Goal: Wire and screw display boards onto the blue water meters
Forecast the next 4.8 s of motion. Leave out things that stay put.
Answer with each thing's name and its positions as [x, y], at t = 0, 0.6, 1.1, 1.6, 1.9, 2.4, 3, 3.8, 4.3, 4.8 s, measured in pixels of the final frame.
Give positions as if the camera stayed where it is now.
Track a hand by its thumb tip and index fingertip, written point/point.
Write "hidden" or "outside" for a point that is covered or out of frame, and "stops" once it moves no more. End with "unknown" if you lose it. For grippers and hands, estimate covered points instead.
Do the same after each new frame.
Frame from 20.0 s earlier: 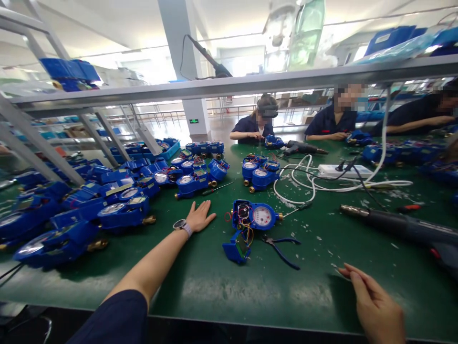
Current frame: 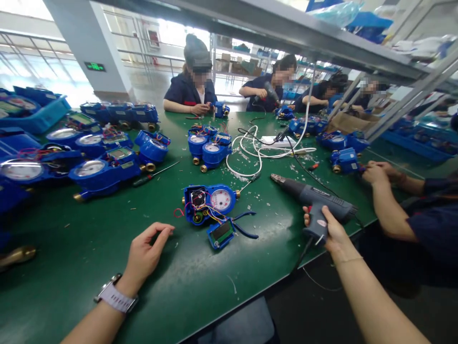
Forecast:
gray heat gun: [318, 201] [311, 190] stops
display board in blue housing: [221, 234] [221, 234] [221, 234] [221, 233] [226, 240] [222, 248] [218, 259] stops
green-handled screwdriver: [250, 183] [250, 183] [257, 195] [245, 239] [241, 230] [238, 236] [262, 256] [242, 300] [243, 296] [242, 300]
left hand: [171, 230]/[173, 232] [171, 227]/[172, 230] [182, 237]/[184, 236] [222, 258]/[213, 224] [220, 258]/[223, 229] [215, 278]/[234, 225] [213, 292]/[230, 244] [214, 291]/[226, 246] [213, 296]/[225, 246] [218, 296]/[229, 245]
right hand: [320, 209]/[309, 208] [270, 191]/[267, 184] [259, 191]/[258, 190] [241, 239]/[241, 237] [231, 241]/[239, 235] [230, 247]/[233, 231] [264, 261]/[260, 254] [258, 309]/[241, 289] [261, 293]/[244, 287] [271, 300]/[244, 289]

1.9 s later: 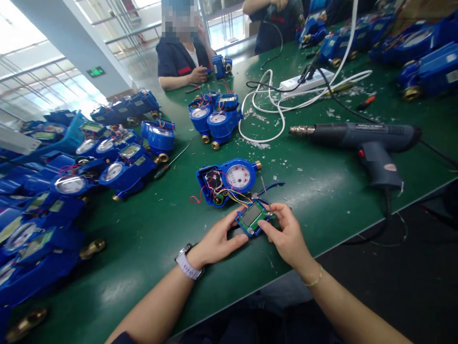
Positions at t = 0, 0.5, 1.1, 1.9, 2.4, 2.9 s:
display board in blue housing: [252, 219] [249, 229] [247, 241] stops
green-handled screwdriver: [269, 204] [266, 212] [299, 231] [280, 278] stops
left hand: [249, 238]/[248, 208] [246, 259]/[259, 202] [247, 273]/[258, 223] [248, 270]/[253, 226] [248, 274]/[253, 225] [253, 274]/[256, 224]
right hand: [259, 220]/[267, 211] [257, 227]/[259, 208] [302, 240]/[296, 232] [301, 292]/[277, 273] [303, 276]/[280, 269] [316, 282]/[281, 271]

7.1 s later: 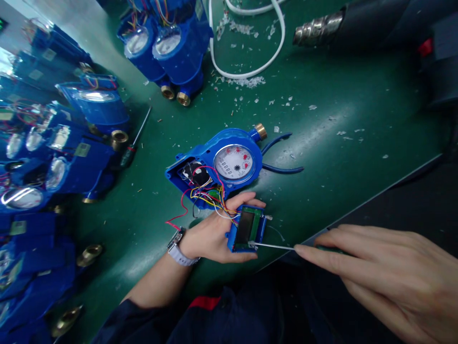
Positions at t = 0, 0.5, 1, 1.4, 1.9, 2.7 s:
display board in blue housing: [248, 228] [248, 230] [251, 232] [249, 232] [244, 240] [247, 245]
green-handled screwdriver: [295, 248] [294, 262] [294, 268] [289, 272] [285, 264] [281, 285]
left hand: [256, 263]/[264, 208] [258, 263]/[257, 196] [259, 262]/[262, 213] [257, 262]/[258, 208] [214, 277]/[243, 195] [230, 234]/[247, 201]
right hand: [346, 263]/[295, 253] [344, 278]/[293, 265] [352, 304]/[290, 275] [351, 304]/[289, 277] [320, 288]/[282, 266] [307, 305]/[274, 280]

